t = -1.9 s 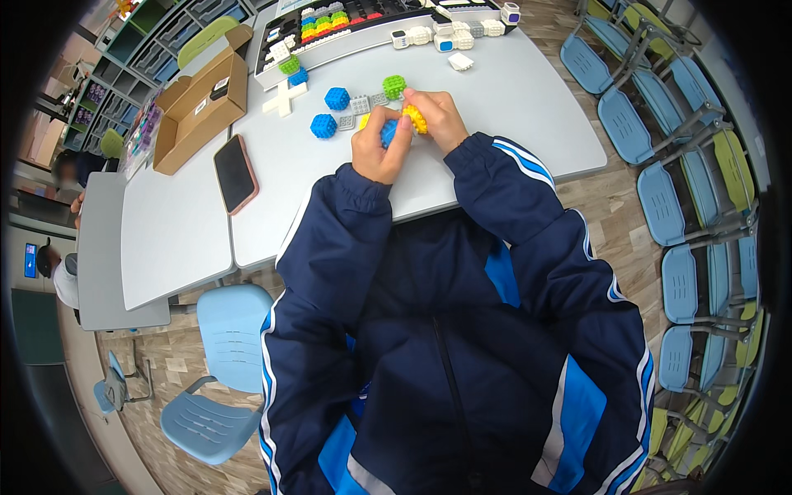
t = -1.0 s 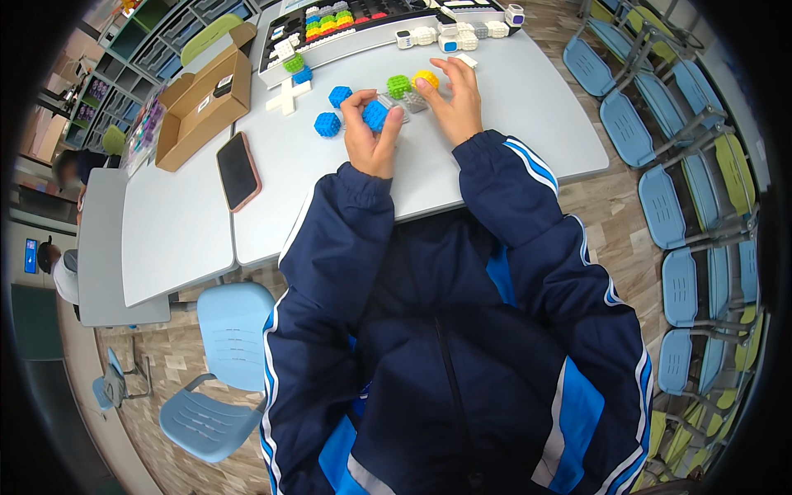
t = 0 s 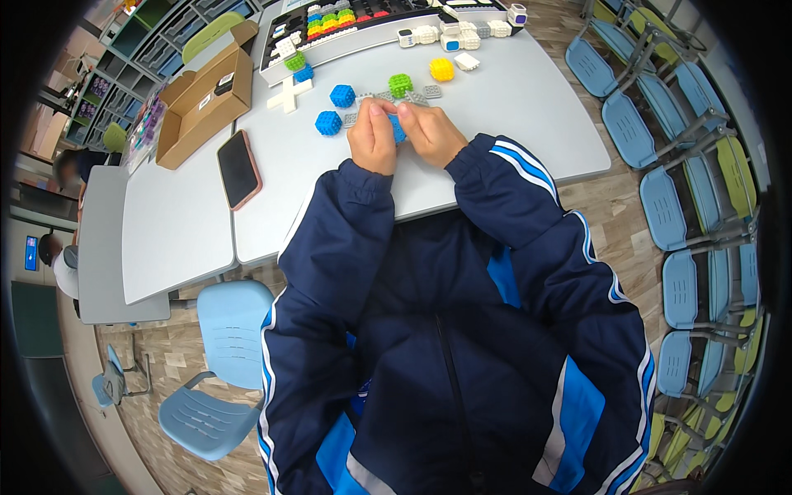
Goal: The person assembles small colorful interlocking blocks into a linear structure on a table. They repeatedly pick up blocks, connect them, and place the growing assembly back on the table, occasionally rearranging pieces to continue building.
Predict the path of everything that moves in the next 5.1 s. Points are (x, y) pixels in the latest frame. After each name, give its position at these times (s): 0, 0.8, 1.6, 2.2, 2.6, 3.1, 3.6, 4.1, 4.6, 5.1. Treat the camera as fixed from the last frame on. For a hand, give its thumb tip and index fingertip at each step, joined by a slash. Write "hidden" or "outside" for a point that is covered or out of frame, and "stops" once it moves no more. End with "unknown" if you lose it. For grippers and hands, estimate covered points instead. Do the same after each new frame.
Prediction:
yellow studded block: (375, 122) (375, 122) (375, 122) (375, 122) (375, 122) (381, 104) (394, 99) stops
blue studded block: (397, 127) (396, 126) (397, 128) (346, 129) (342, 126) (368, 101) (355, 103) (358, 97) (370, 82) (371, 82)
blue studded block: (328, 123) (328, 123) (328, 123) (327, 123) (327, 123) (351, 81) (362, 70) stops
blue studded block: (343, 97) (343, 97) (343, 97) (343, 97) (343, 97) (361, 72) (377, 60) stops
green studded block: (296, 61) (296, 61) (296, 61) (296, 61) (296, 61) (296, 61) (296, 61) (285, 63) (318, 74) (372, 94)
blue studded block: (303, 73) (303, 73) (303, 73) (303, 73) (303, 73) (303, 73) (303, 73) (321, 86) (339, 101) (357, 116)
white studded cube block: (287, 48) (287, 48) (287, 48) (287, 48) (287, 48) (287, 48) (287, 48) (276, 52) (309, 57) (387, 74)
gray connector block: hidden (394, 108) (410, 107) (406, 89) (418, 75) stops
left hand: (375, 107)/(391, 111) (375, 105)/(387, 107) (374, 107)/(387, 104) (357, 137)/(343, 113) (356, 127)/(328, 86) (359, 78)/(353, 58) (324, 69)/(319, 55) (314, 67)/(302, 56) (335, 86)/(341, 71) (376, 110)/(344, 76)
right hand: (400, 109)/(402, 125) (402, 104)/(402, 126) (422, 83)/(411, 114) (400, 110)/(400, 81) (373, 157)/(349, 124) (366, 114)/(355, 79) (359, 131)/(356, 123) (361, 125)/(355, 113) (373, 98)/(372, 82) (386, 76)/(391, 67)

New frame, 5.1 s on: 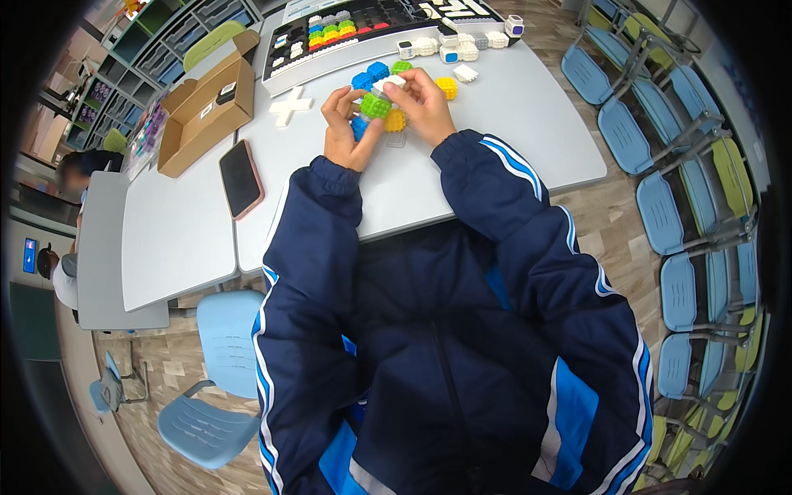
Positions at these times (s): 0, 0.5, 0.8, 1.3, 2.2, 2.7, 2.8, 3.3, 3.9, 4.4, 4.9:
green studded block: (375, 106) (383, 127) (384, 127) (386, 128) (389, 126) (390, 127) (391, 125) (359, 109) stops
blue studded block: (359, 127) (359, 142) (365, 143) (367, 146) (369, 145) (369, 144) (368, 143) (347, 130) (356, 130) hidden hidden
white studded cube block: (390, 87) (394, 99) (397, 106) (401, 117) (401, 117) (400, 116) (405, 114) (411, 97) (404, 102) (387, 122) (416, 92)
left hand: (377, 122)/(346, 88) (373, 130)/(362, 96) (393, 132)/(381, 110) (394, 130)/(387, 115) (398, 131)/(390, 114) (398, 131)/(391, 114) (400, 132)/(393, 113) (369, 109)/(347, 94) (376, 113)/(342, 98) (394, 127)/(381, 120) (387, 125)/(382, 122)
right hand: (387, 88)/(391, 79) (381, 102)/(400, 117) (387, 99)/(396, 119) (394, 95)/(396, 120) (401, 91)/(408, 111) (404, 92)/(415, 112) (408, 85)/(411, 110) (412, 75)/(411, 100) (400, 82)/(407, 104) (388, 103)/(386, 124) (418, 72)/(412, 91)

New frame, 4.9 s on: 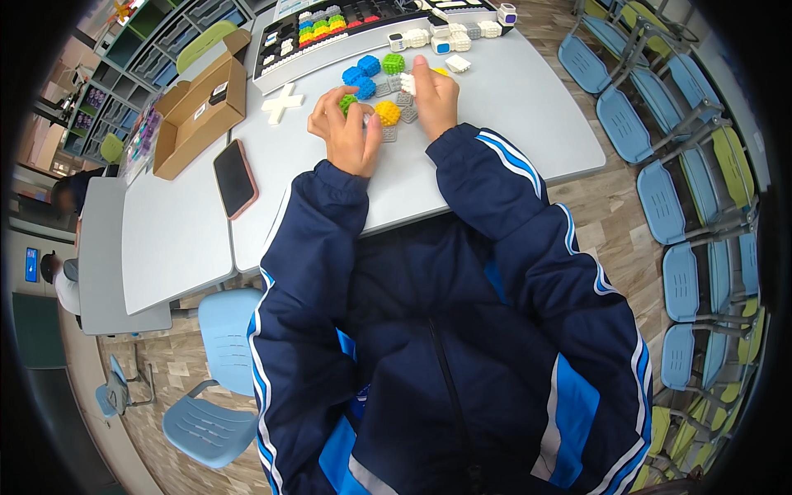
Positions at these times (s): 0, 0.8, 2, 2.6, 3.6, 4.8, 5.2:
green studded block: (349, 105) (341, 100) (376, 118) (366, 139) (382, 132) hidden (381, 140)
blue studded block: hidden (357, 125) (368, 140) (358, 143) (356, 135) (370, 126) (381, 118)
white studded cube block: (407, 84) (393, 90) stops
left hand: (378, 118)/(373, 116) (368, 119)/(333, 88) (381, 140)/(373, 123) (373, 143)/(364, 135) (373, 150)/(381, 136) (392, 132)/(369, 97) (396, 134)/(378, 105)
right hand: (409, 64)/(404, 84) (375, 99)/(386, 81) (368, 112)/(380, 117) (365, 121)/(378, 128) (372, 118)/(381, 128) (366, 113)/(387, 117) (386, 91)/(388, 111)

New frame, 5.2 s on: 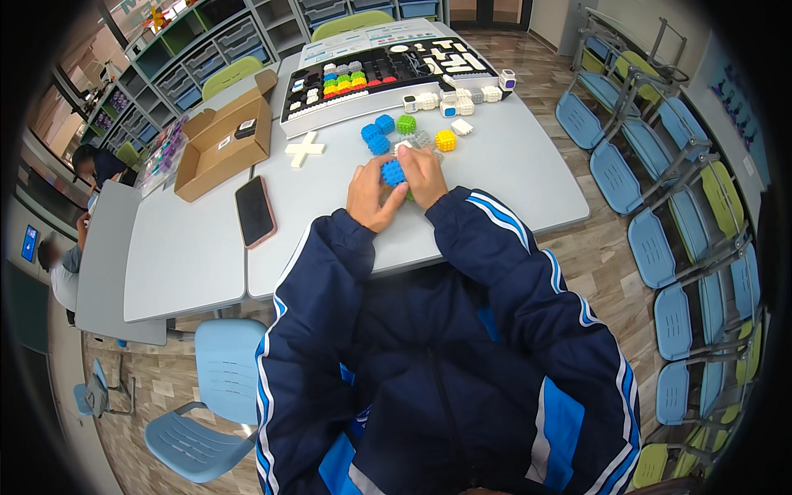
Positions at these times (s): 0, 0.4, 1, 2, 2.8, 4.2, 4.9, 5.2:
yellow studded block: (445, 141) (445, 141) (445, 141) (445, 141) (445, 141) (445, 141) (428, 149) (409, 144)
yellow studded block: (378, 175) (378, 175) (378, 175) (378, 175) (378, 175) (378, 175) (356, 154) (349, 148)
blue studded block: (379, 145) (379, 145) (379, 145) (379, 145) (379, 145) (379, 145) (372, 139) (355, 127)
green studded block: (406, 124) (406, 124) (406, 124) (406, 124) (406, 124) (406, 124) (406, 124) (397, 110)
green studded block: (410, 194) (410, 194) (410, 194) (410, 194) (410, 194) (410, 194) (383, 170) (365, 150)
blue studded block: (394, 173) (388, 170) (388, 157) (382, 157) (385, 156) (355, 168) (337, 144) (329, 135)
white studded cube block: (402, 148) (402, 148) (402, 148) (402, 148) (402, 148) (402, 148) (399, 149) (385, 136)
small flat white block: (462, 126) (462, 126) (462, 126) (462, 126) (462, 126) (462, 126) (426, 130) (398, 122)
left hand: (405, 189)/(392, 161) (398, 175)/(386, 156) (395, 160)/(384, 144) (382, 153)/(382, 151) (372, 154)/(382, 152) (348, 163)/(342, 156) (399, 174)/(384, 136) (370, 151)/(361, 125)
right hand: (400, 150)/(400, 167) (401, 145)/(390, 171) (403, 136)/(385, 158) (397, 140)/(392, 157) (398, 144)/(386, 157) (413, 150)/(408, 135) (406, 164)/(411, 127) (373, 149)/(383, 121)

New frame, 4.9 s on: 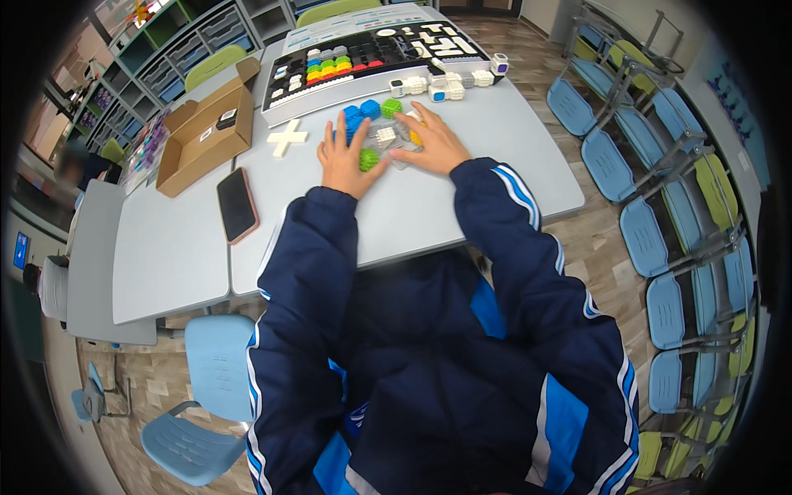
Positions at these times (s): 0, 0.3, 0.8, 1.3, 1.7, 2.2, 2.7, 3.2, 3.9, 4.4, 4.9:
yellow studded block: (416, 136) (396, 131) (367, 124) (373, 117) stops
yellow studded block: (341, 153) (333, 144) (319, 129) (309, 130) stops
blue studded block: (356, 126) (339, 114) (334, 115) (329, 116) stops
blue studded block: (351, 114) hidden hidden hidden (332, 105) stops
blue studded block: (370, 110) (365, 99) (353, 97) stops
green studded block: (391, 109) (382, 96) (375, 95) (367, 95) stops
green studded block: (368, 160) (346, 140) (339, 141) (330, 143) (321, 144) stops
blue studded block: (320, 133) (312, 123) (309, 121) stops
white studded cube block: (385, 136) (367, 125) hidden hidden hidden hidden hidden hidden hidden hidden hidden
small flat white block: (413, 116) (384, 108) (374, 108) stops
white block assembly with blue face: (438, 92) (438, 92) (438, 92) (436, 92) (425, 98) (354, 136) (349, 150) (356, 147) (354, 153) (349, 152) (358, 151)
white studded ball block: (454, 90) (454, 90) (454, 90) (446, 97) (441, 101) (383, 135) hidden hidden (383, 156) (409, 126) (393, 130)
black and white block: hidden (436, 68) (436, 68) (436, 68) (425, 70) (341, 106) (325, 125) (339, 124) (336, 130) (323, 130) (328, 129)
left hand: (386, 162)/(370, 122) (355, 138)/(346, 111) (380, 147)/(352, 99) (369, 137)/(346, 107) (378, 149)/(369, 123) (358, 132)/(347, 122) (345, 127)/(340, 127) (374, 142)/(356, 126) (374, 149)/(350, 127) (363, 141)/(343, 126) (351, 132)/(346, 132)
right hand: (393, 152)/(398, 113) (359, 137)/(369, 107) (353, 106)/(368, 87) (410, 88)/(439, 69) (433, 110)/(446, 93) (376, 137)/(383, 127) (362, 137)/(367, 137) (372, 124)/(371, 142) (372, 133)/(369, 142) (407, 102)/(402, 117) (379, 133)/(390, 115)

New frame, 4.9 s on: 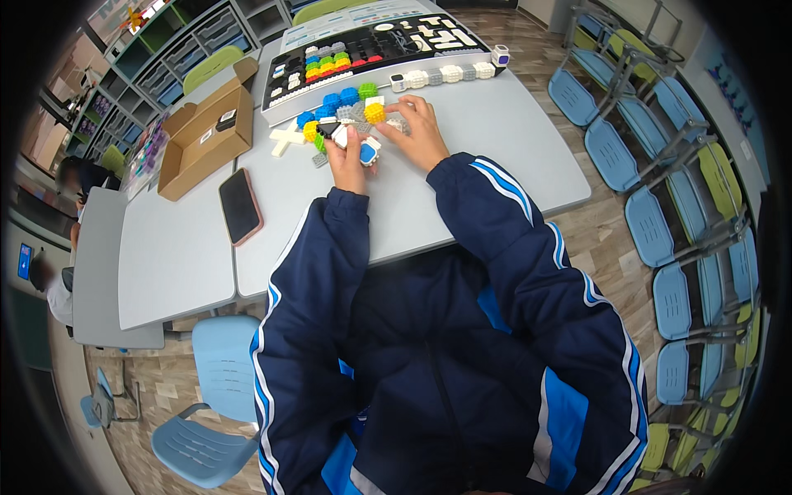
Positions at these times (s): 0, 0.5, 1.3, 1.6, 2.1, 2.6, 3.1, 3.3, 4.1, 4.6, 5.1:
white block assembly with blue face: (360, 147) (354, 150) (363, 148) (364, 147) (366, 147) (377, 151) (360, 149) (364, 148) (386, 162) stops
black and white block: (329, 126) (327, 126) (332, 129) (332, 128) (333, 128) (346, 126) (327, 129) (328, 129) hidden hidden (413, 121)
left hand: (352, 128)/(347, 128) (348, 141)/(344, 127) (355, 131)/(358, 132) (358, 130)/(359, 133) (360, 130)/(358, 131) (371, 134)/(362, 123) (339, 131)/(348, 128) (341, 129)/(352, 127) (395, 148)/(400, 155) (393, 150)/(400, 158) (394, 147)/(395, 148)
right hand: (380, 128)/(391, 110) (357, 162)/(378, 162) (371, 134)/(375, 164) (373, 132)/(377, 164) (375, 129)/(380, 163) (398, 109)/(395, 143) (374, 139)/(387, 124) (375, 127)/(381, 123) (383, 123)/(388, 134) (384, 120)/(381, 131) (417, 98)/(410, 114)

